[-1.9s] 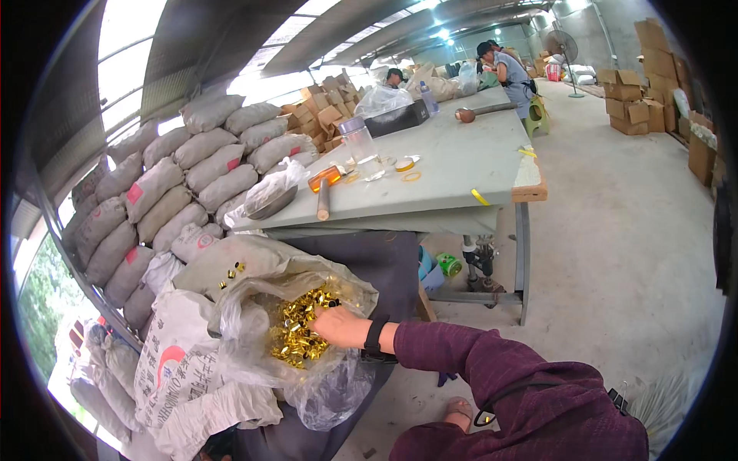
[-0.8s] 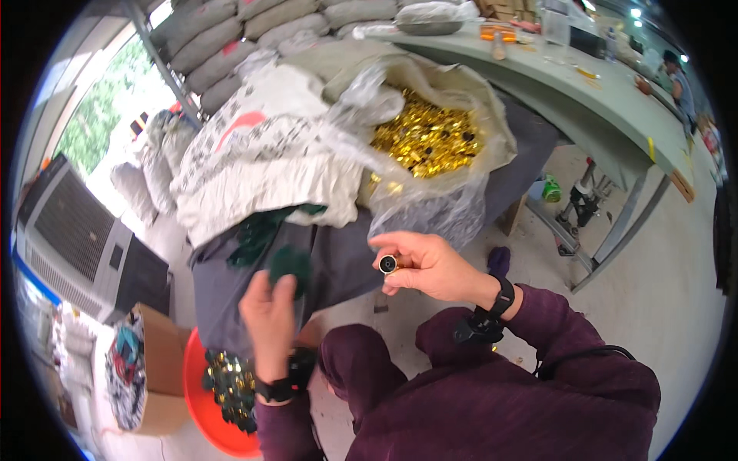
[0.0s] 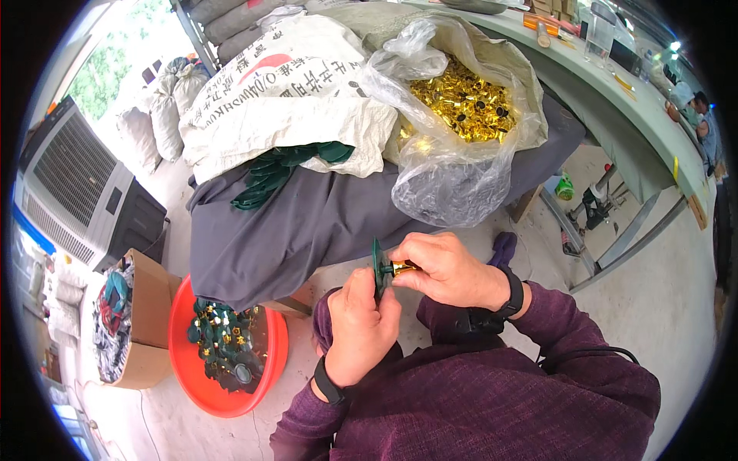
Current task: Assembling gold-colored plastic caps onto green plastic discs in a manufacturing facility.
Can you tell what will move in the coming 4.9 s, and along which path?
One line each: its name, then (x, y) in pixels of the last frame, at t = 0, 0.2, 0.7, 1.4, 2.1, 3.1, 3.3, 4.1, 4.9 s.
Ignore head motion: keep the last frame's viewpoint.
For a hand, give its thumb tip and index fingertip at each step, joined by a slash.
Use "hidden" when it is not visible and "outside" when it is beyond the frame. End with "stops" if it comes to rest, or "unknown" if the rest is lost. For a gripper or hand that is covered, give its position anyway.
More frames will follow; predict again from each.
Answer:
green plastic disc: hidden hidden hidden hidden hidden (268, 227) (298, 217) (291, 202) (311, 240)
left hand: (386, 289)/(385, 278) (387, 294)/(378, 289) (386, 302)/(387, 290) (204, 245)/(196, 227) (239, 206)/(240, 195) (266, 233)/(268, 231) (313, 234)/(303, 226) (300, 211)/(305, 210) (319, 249)/(315, 253)
right hand: (397, 281)/(401, 263) (396, 285)/(403, 267) (388, 280)/(394, 281) (469, 123)/(471, 115) (456, 134)/(455, 131) (422, 146)/(422, 144) (442, 151)/(431, 142) unknown

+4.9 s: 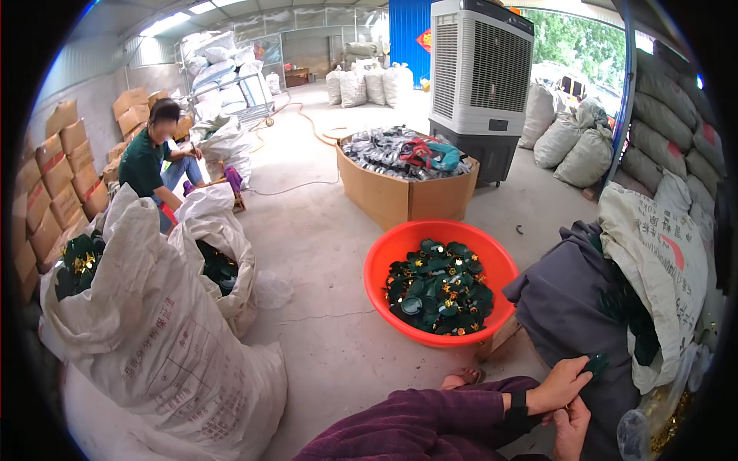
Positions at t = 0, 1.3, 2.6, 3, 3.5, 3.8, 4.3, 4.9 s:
green plastic disc: (595, 365) (579, 397) hidden hidden hidden hidden hidden hidden
gold plastic cap: hidden hidden hidden hidden (654, 432) (609, 428) (596, 429) (586, 424)
green plastic disc: hidden hidden hidden (591, 303) (599, 345) (602, 409) (592, 414) (589, 413)
left hand: (590, 374)/(584, 372) (561, 411)/(564, 406) (584, 284)/(587, 278) (587, 300)/(577, 302) (596, 344)/(597, 343) (596, 413)/(599, 408) (583, 422)/(588, 418) (574, 424)/(580, 421)
right hand: (561, 406)/(559, 393) (573, 408)/(573, 401) (648, 427)/(654, 417) (650, 422)/(651, 420) (655, 433)/(661, 419) (603, 432)/(614, 417) (590, 432)/(603, 419) (585, 422)/(580, 418)

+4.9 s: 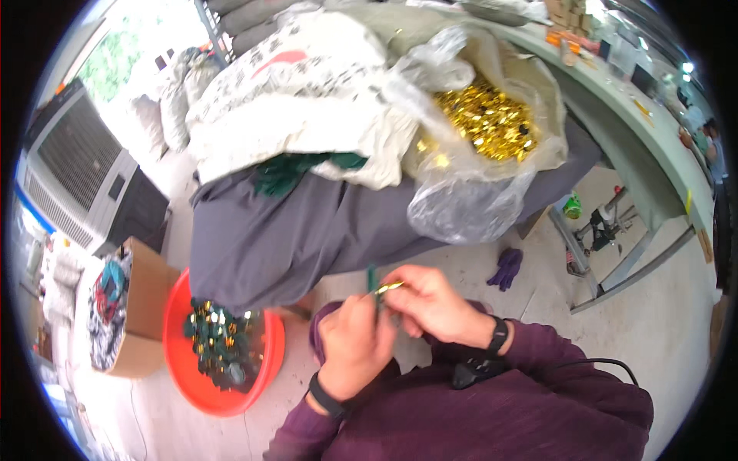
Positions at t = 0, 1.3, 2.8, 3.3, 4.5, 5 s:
gold plastic cap: hidden hidden hidden hidden (376, 281) (367, 293)
green plastic disc: hidden hidden (260, 185) (251, 197) (345, 285) (342, 298)
left hand: (378, 311)/(375, 307) (260, 186)/(251, 168) (267, 199)/(265, 178) (255, 190)/(253, 182) (352, 298)/(354, 287) (357, 314)/(348, 310)
right hand: (385, 294)/(378, 293) (467, 162)/(465, 152) (458, 167)/(453, 149) (463, 157)/(462, 143) (379, 290)/(364, 272) (368, 302)/(359, 282)

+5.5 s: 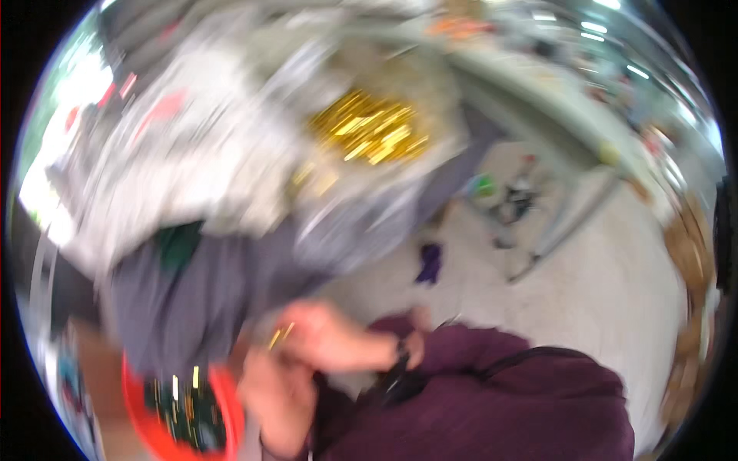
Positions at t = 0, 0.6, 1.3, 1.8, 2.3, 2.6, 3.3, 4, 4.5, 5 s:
gold plastic cap: (281, 335) (270, 335) (111, 393) hidden hidden hidden hidden hidden hidden hidden
green plastic disc: (260, 341) (258, 328) (115, 402) hidden hidden hidden hidden hidden hidden hidden
gold plastic cap: hidden hidden hidden hidden (384, 182) (312, 307) (294, 325) (120, 405) hidden hidden
green plastic disc: hidden hidden hidden (168, 261) (181, 262) (224, 316) (275, 328) (127, 412) hidden hidden
left hand: (295, 357)/(280, 345) (274, 355)/(272, 344) (115, 400)/(104, 392) (167, 269)/(155, 263) (177, 264)/(164, 251) (223, 322)/(211, 294) (289, 350)/(265, 317) (106, 397)/(89, 394) (171, 250)/(158, 245) (186, 280)/(186, 272)
right hand: (275, 337)/(279, 332) (277, 346)/(280, 334) (382, 154)/(382, 145) (385, 157)/(384, 154) (387, 194)/(374, 165) (324, 309)/(300, 291) (291, 337)/(290, 327) (370, 161)/(369, 145) (379, 164)/(380, 153) (360, 224)/(352, 198)

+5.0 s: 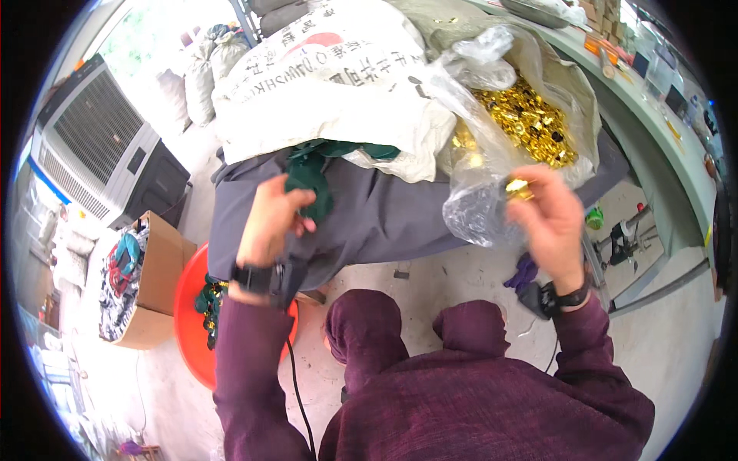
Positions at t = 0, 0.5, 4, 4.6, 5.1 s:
gold plastic cap: (519, 189) (412, 282) hidden hidden hidden
green plastic disc: (309, 194) (384, 279) hidden hidden hidden
gold plastic cap: hidden hidden (478, 202) (381, 298) (303, 304)
green plastic disc: hidden hidden (315, 220) (361, 294) (289, 311)
left hand: (310, 197)/(310, 190) (388, 296)/(391, 279) (322, 241)/(321, 241) (377, 314)/(370, 304) (294, 319)/(287, 309)
right hand: (510, 204)/(512, 178) (410, 292)/(404, 272) (480, 210)/(465, 189) (386, 303)/(375, 285) (360, 304)/(350, 298)

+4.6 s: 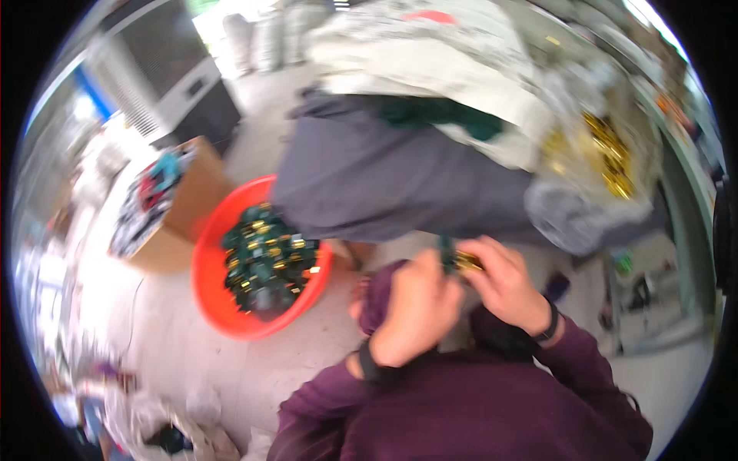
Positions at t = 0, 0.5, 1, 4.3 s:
gold plastic cap: (468, 262) (380, 250) hidden hidden
green plastic disc: (446, 255) (361, 252) hidden hidden
left hand: (455, 278)/(452, 267) (364, 262)/(360, 250) (357, 162)/(351, 134) (405, 176)/(397, 163)
right hand: (469, 268)/(467, 248) (440, 264)/(429, 256) (468, 258)/(458, 243) (642, 189)/(640, 167)

